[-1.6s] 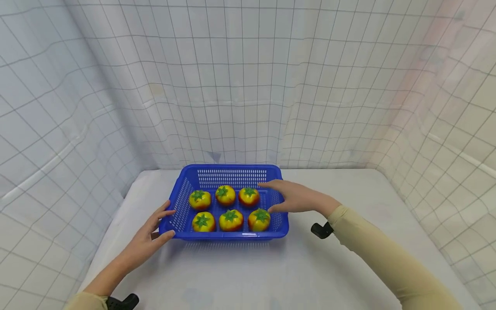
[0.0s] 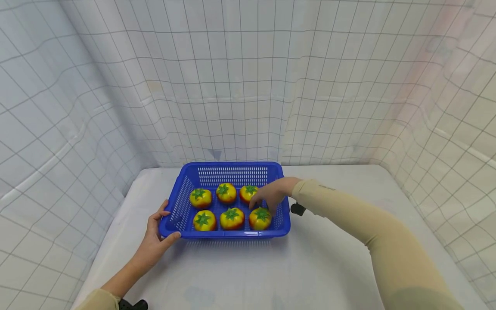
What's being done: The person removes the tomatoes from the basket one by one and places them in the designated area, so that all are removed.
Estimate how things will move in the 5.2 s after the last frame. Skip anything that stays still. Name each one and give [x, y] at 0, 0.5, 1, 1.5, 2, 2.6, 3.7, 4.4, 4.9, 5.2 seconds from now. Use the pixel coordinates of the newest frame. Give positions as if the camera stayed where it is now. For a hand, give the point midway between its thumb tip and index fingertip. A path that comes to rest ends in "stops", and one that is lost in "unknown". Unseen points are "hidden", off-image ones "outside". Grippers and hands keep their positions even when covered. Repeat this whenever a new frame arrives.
yellow-red tomato with green stem: [260, 219] [260, 218] [258, 220] [256, 215] [257, 200] [277, 185] [312, 180] [317, 183] [316, 187] [316, 188]
right hand: [253, 214] [252, 216] [251, 220] [249, 215] [251, 200] [270, 183] [305, 180] [310, 183] [310, 186] [310, 187]

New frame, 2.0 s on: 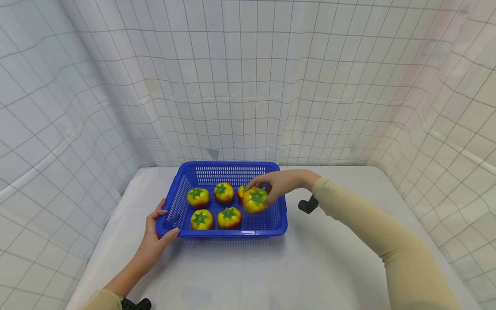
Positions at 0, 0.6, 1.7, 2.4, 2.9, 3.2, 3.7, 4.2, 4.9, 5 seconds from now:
yellow-red tomato with green stem: [255, 200] [274, 184] [309, 180] [314, 183] [313, 187] [313, 188] [313, 190] stops
right hand: [248, 200] [267, 183] [303, 180] [308, 183] [307, 186] [307, 187] stops

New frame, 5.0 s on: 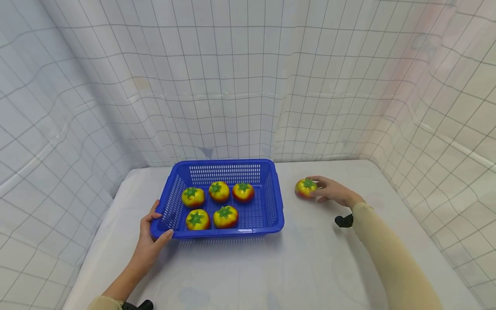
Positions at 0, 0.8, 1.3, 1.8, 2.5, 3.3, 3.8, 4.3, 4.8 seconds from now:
right hand: [300, 187] [300, 187] [305, 188] [315, 183] [307, 175] [276, 174] [257, 179] [233, 189] [224, 196]

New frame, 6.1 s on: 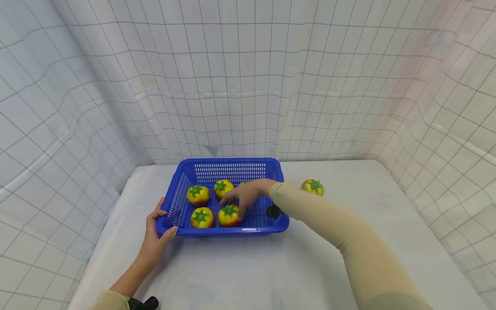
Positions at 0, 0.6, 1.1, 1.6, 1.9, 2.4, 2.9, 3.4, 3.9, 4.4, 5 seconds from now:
yellow-red tomato with green stem: [229, 215] [230, 216] [230, 215] [229, 215] [229, 215] [229, 216] [229, 215] [230, 206] [244, 191] [270, 180] [299, 176]
right hand: [221, 212] [223, 214] [223, 215] [223, 215] [223, 216] [222, 217] [223, 216] [224, 207] [236, 192] [261, 181] [290, 175]

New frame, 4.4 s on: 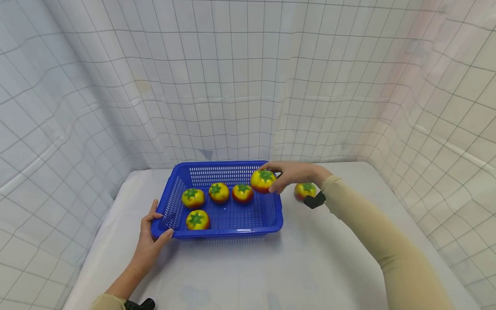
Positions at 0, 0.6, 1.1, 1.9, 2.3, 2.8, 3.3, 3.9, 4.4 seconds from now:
yellow-red tomato with green stem: [263, 181] [291, 176] [308, 176] [327, 179] [330, 182] [332, 185] [332, 189] stops
right hand: [255, 182] [283, 176] [300, 175] [319, 180] [322, 183] [324, 185] [323, 188] stops

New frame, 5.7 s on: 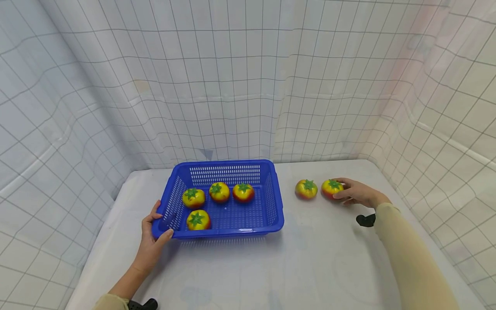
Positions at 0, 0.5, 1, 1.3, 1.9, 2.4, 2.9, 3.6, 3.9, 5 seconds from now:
right hand: [325, 189] [325, 189] [329, 189] [334, 190] [346, 194] [340, 191] [321, 191] [282, 195] [262, 197] [214, 203]

